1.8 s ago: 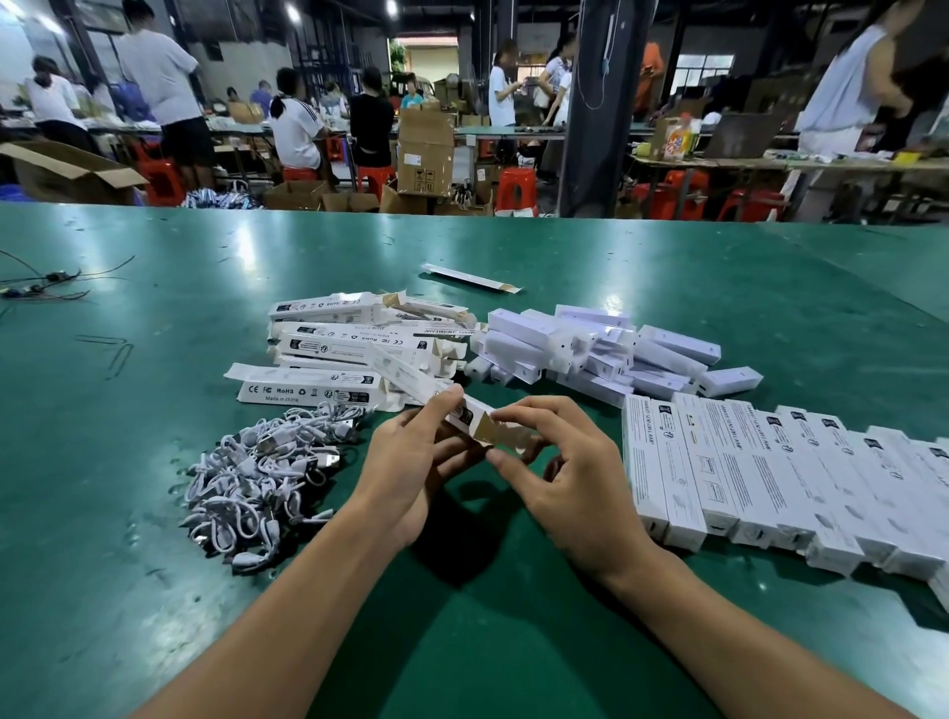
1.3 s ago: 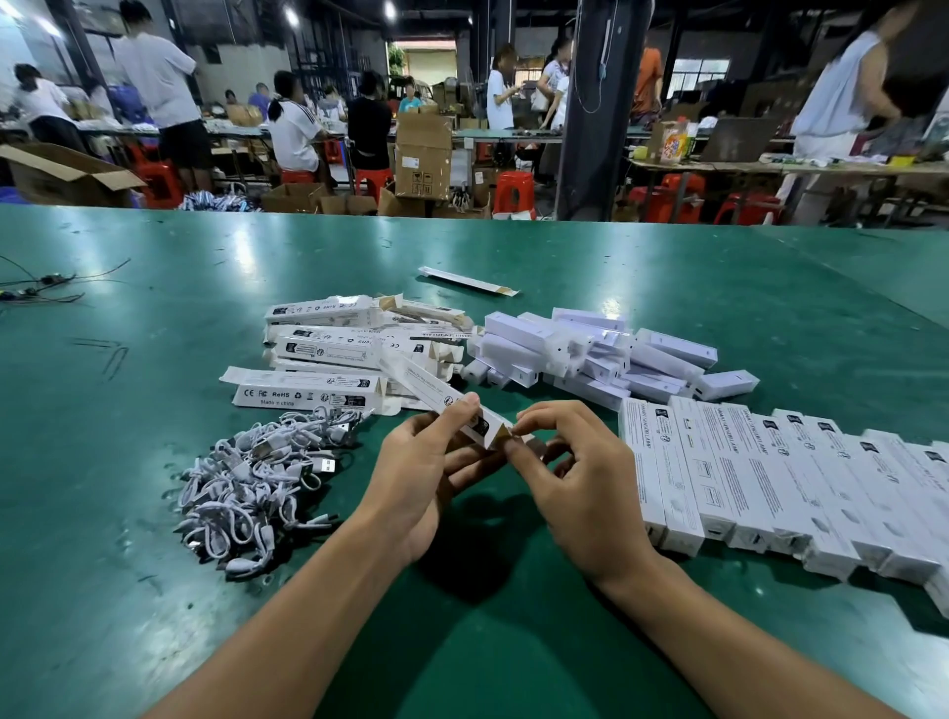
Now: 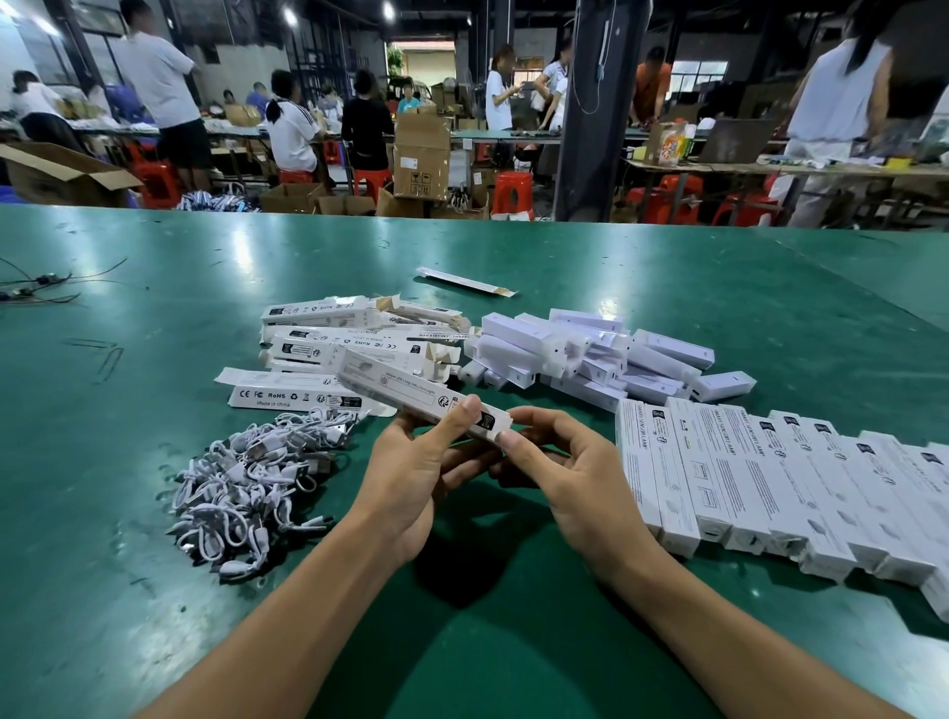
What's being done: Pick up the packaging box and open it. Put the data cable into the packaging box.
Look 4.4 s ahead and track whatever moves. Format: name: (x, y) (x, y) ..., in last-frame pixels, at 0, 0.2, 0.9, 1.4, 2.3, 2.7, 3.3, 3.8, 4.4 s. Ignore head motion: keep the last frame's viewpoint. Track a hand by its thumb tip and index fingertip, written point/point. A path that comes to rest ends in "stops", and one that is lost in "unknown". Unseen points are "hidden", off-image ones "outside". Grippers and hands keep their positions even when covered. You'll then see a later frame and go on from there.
white printed packaging box: (424, 394) (425, 394) (418, 376) (428, 395) (451, 390) (460, 358) (465, 397) (474, 413) (487, 407)
pale lavender light bar: (519, 332) (519, 332) (519, 332) (519, 332) (519, 332) (519, 332) (531, 325) (578, 358) (569, 361)
left hand: (477, 403)/(466, 396) (476, 403)/(464, 395) (492, 418)/(458, 408) (478, 402)/(460, 405) (491, 421)/(491, 429) (451, 428)/(444, 405) (461, 417)/(442, 404) (467, 435)/(455, 388) (476, 435)/(462, 400)
right hand: (501, 435)/(504, 417) (504, 437)/(503, 420) (504, 451)/(512, 425) (490, 447)/(496, 417) (481, 464)/(492, 434) (499, 399)/(504, 387) (542, 336)/(554, 329) (607, 344)/(620, 336) (576, 347)/(567, 343)

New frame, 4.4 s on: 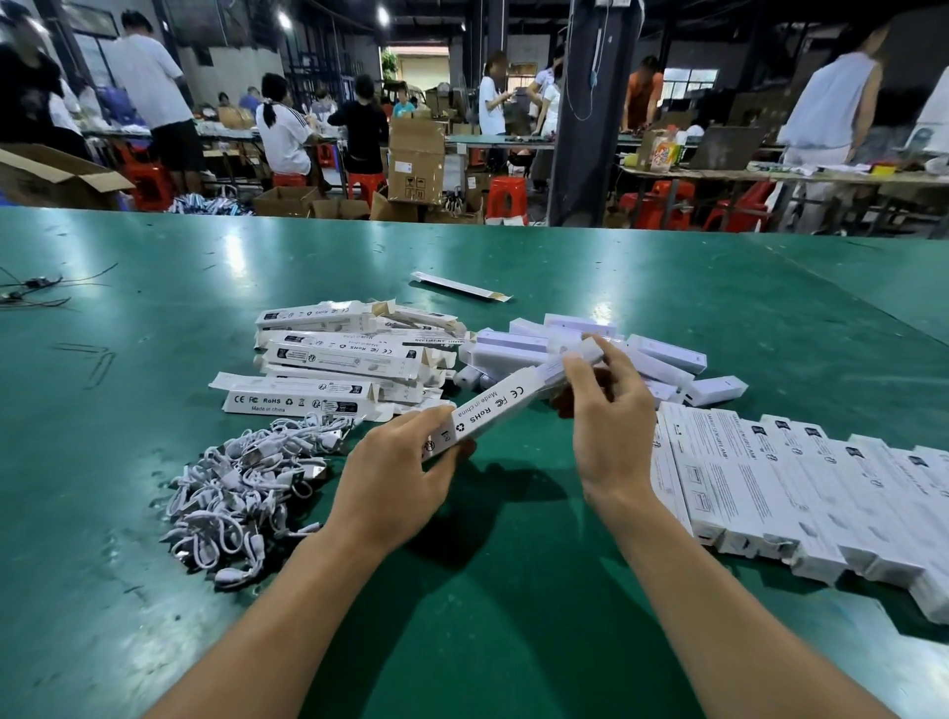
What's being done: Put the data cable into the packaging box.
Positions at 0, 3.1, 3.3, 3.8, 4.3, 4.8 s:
white printed packaging box: (482, 412) (435, 369) (388, 372) (417, 424) (427, 424) (423, 434)
coiled white data cable: hidden hidden (451, 429) (481, 423) (489, 418) (467, 420)
left hand: (471, 440)/(457, 405) (436, 411)/(410, 409) (416, 409)/(398, 404) (459, 429)/(445, 411) (473, 423)/(462, 412) (474, 433)/(478, 422)
right hand: (570, 352)/(561, 349) (441, 435)/(438, 425) (457, 434)/(457, 428) (496, 427)/(495, 416) (485, 431)/(496, 404) (473, 432)/(472, 413)

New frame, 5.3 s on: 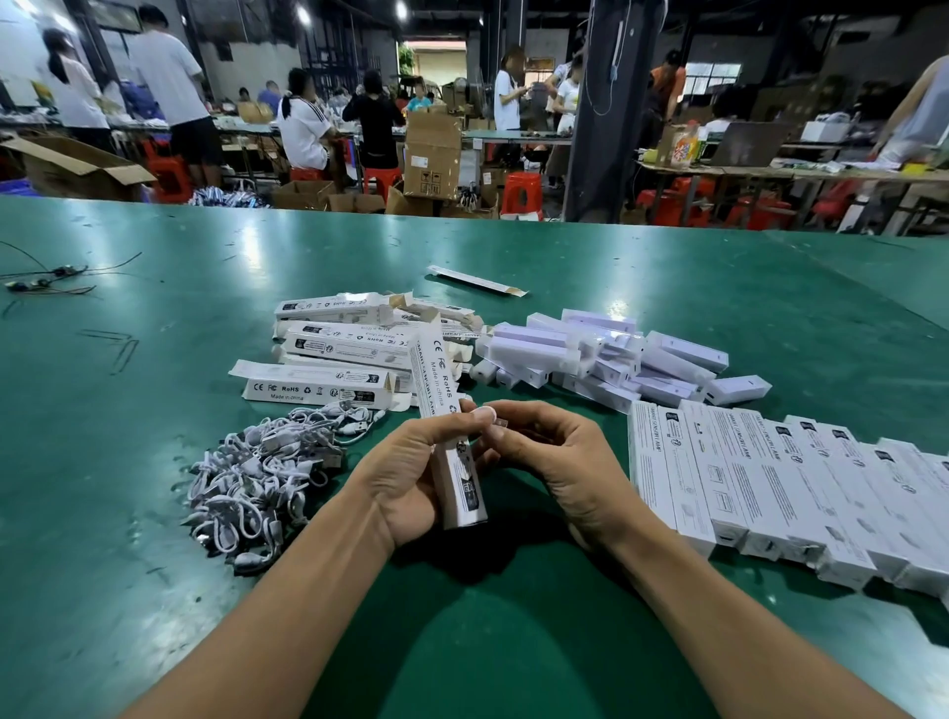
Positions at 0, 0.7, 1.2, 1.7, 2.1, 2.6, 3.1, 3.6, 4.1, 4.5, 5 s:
white printed packaging box: (446, 427) (470, 394) (496, 422) (496, 425) (501, 423) (499, 416) (496, 416) (494, 412) (490, 411) (497, 420) (486, 418)
coiled white data cable: (486, 415) (544, 378) (556, 383) hidden hidden hidden hidden hidden hidden hidden hidden
left hand: (495, 423)/(487, 411) (492, 385)/(484, 400) (511, 429)/(492, 408) (511, 435)/(492, 404) (515, 437)/(492, 405) (505, 425)/(489, 401) stops
right hand: (489, 434)/(482, 411) (553, 382)/(553, 369) (565, 381)/(560, 371) (545, 387)/(545, 387) (540, 392)/(554, 367) (532, 393)/(557, 345) (531, 392)/(539, 381) (545, 380)/(537, 375) (537, 384)/(532, 374) (548, 384)/(544, 382) (530, 400)/(527, 383)

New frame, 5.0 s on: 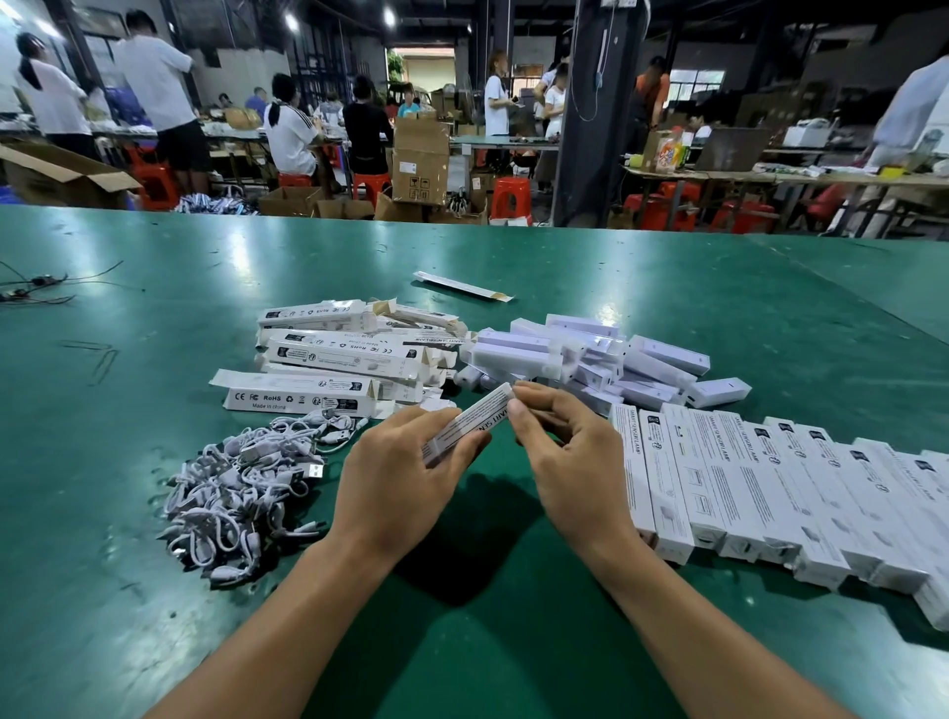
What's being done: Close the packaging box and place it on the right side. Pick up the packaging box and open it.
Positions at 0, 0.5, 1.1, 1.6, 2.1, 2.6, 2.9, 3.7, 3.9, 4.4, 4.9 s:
white printed packaging box: (466, 426) (483, 413) (572, 402) (639, 451) (645, 457) stops
white printed packaging box: (297, 394) (297, 394) (297, 394) (297, 394) (297, 394) (297, 394) (293, 391) (399, 385) (408, 387) (436, 393) (439, 397)
left hand: (485, 431)/(468, 407) (481, 444)/(481, 417) (527, 479)/(535, 471) (529, 487)/(537, 475) (467, 480)/(462, 494) (384, 423)/(390, 426) (375, 423)/(382, 423) (413, 380)/(396, 396) (448, 398)/(402, 398) (464, 429)/(427, 400) (468, 415)/(457, 410)
right hand: (511, 407)/(508, 389) (465, 407)/(521, 348) (567, 389)/(584, 343) (624, 408)/(636, 401) (483, 449)/(466, 435) (386, 408)/(397, 399) (383, 411)/(389, 412) (465, 439)/(472, 448) (475, 460)/(481, 463) (476, 459)/(486, 420) (480, 476)/(468, 431)

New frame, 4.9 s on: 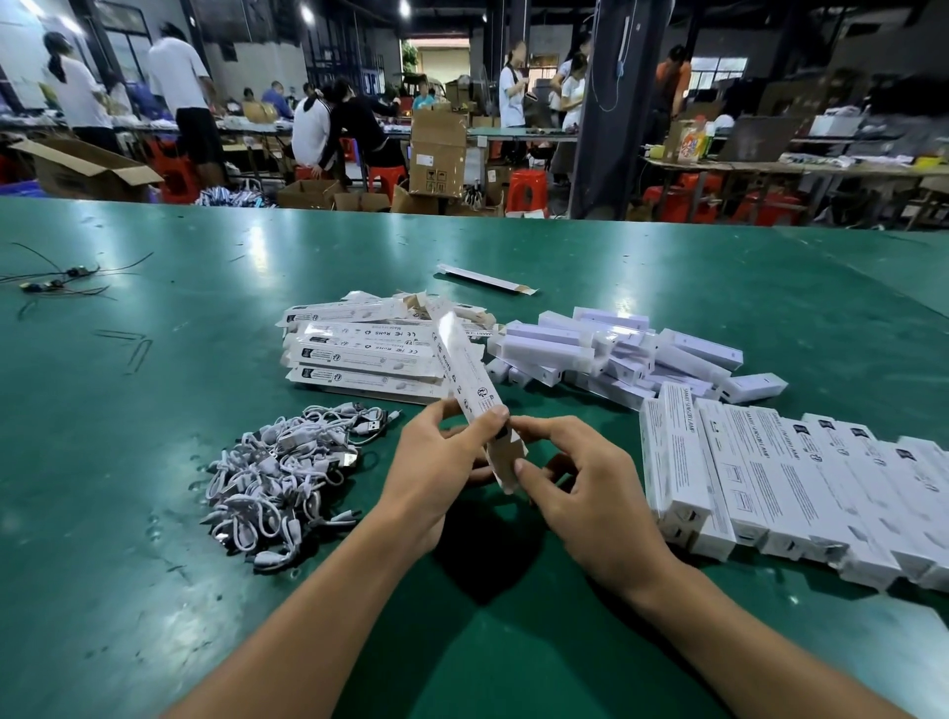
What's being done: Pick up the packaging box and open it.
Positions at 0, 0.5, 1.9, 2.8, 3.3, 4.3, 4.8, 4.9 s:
left hand: (503, 407)/(490, 402) (506, 411)/(507, 414) (509, 398)/(505, 408) (514, 402)/(508, 413) (499, 400)/(500, 419) (517, 402)/(515, 415) (513, 405)/(510, 425) (513, 405)/(507, 420)
right hand: (515, 468)/(505, 423) (512, 460)/(512, 423) (507, 461)/(517, 449) (517, 465)/(517, 456) (501, 485)/(488, 443) (529, 443)/(523, 434) stops

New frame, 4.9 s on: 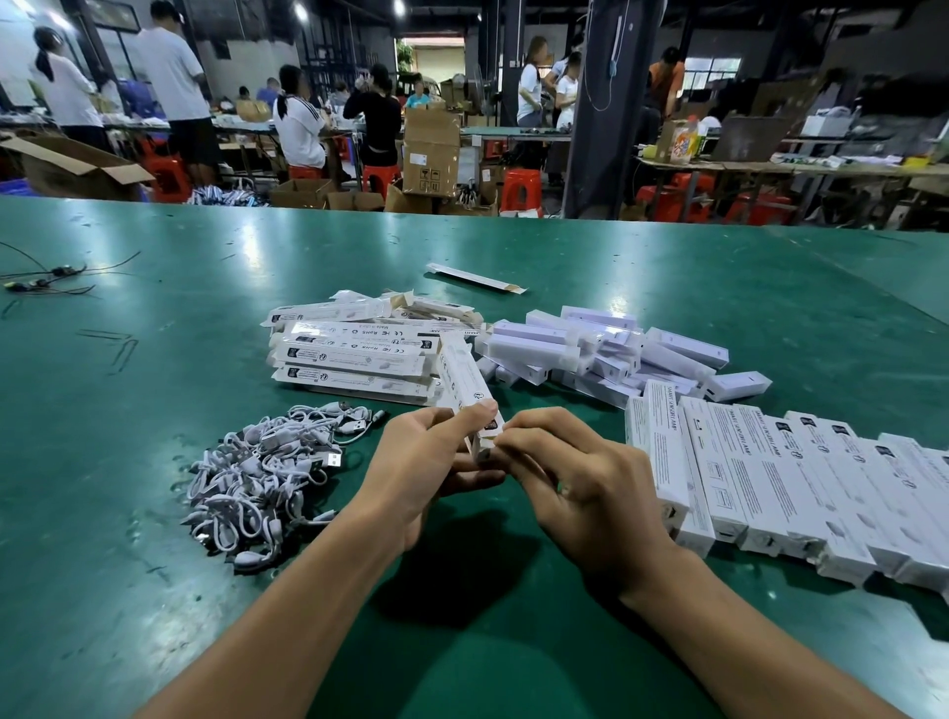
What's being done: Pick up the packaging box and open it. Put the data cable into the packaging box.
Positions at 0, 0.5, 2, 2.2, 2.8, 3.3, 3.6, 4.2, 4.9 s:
white printed packaging box: (470, 390) (468, 388) (432, 394) (432, 394) (437, 398) (446, 399) (466, 385) (456, 374) (480, 404)
left hand: (496, 404)/(491, 419) (498, 397)/(486, 417) (492, 400)/(499, 411) (490, 403)/(500, 411) (493, 409)/(498, 414) (488, 424)/(508, 433) (494, 429)/(515, 444) (458, 414)/(448, 387) (478, 423)/(449, 434)
right hand: (506, 443)/(504, 439) (501, 446)/(501, 425) (517, 432)/(525, 405) (513, 435)/(521, 399) (508, 439)/(511, 402) (495, 457)/(504, 426) (478, 475)/(497, 425) (557, 421)/(598, 391) (552, 353)/(583, 341)

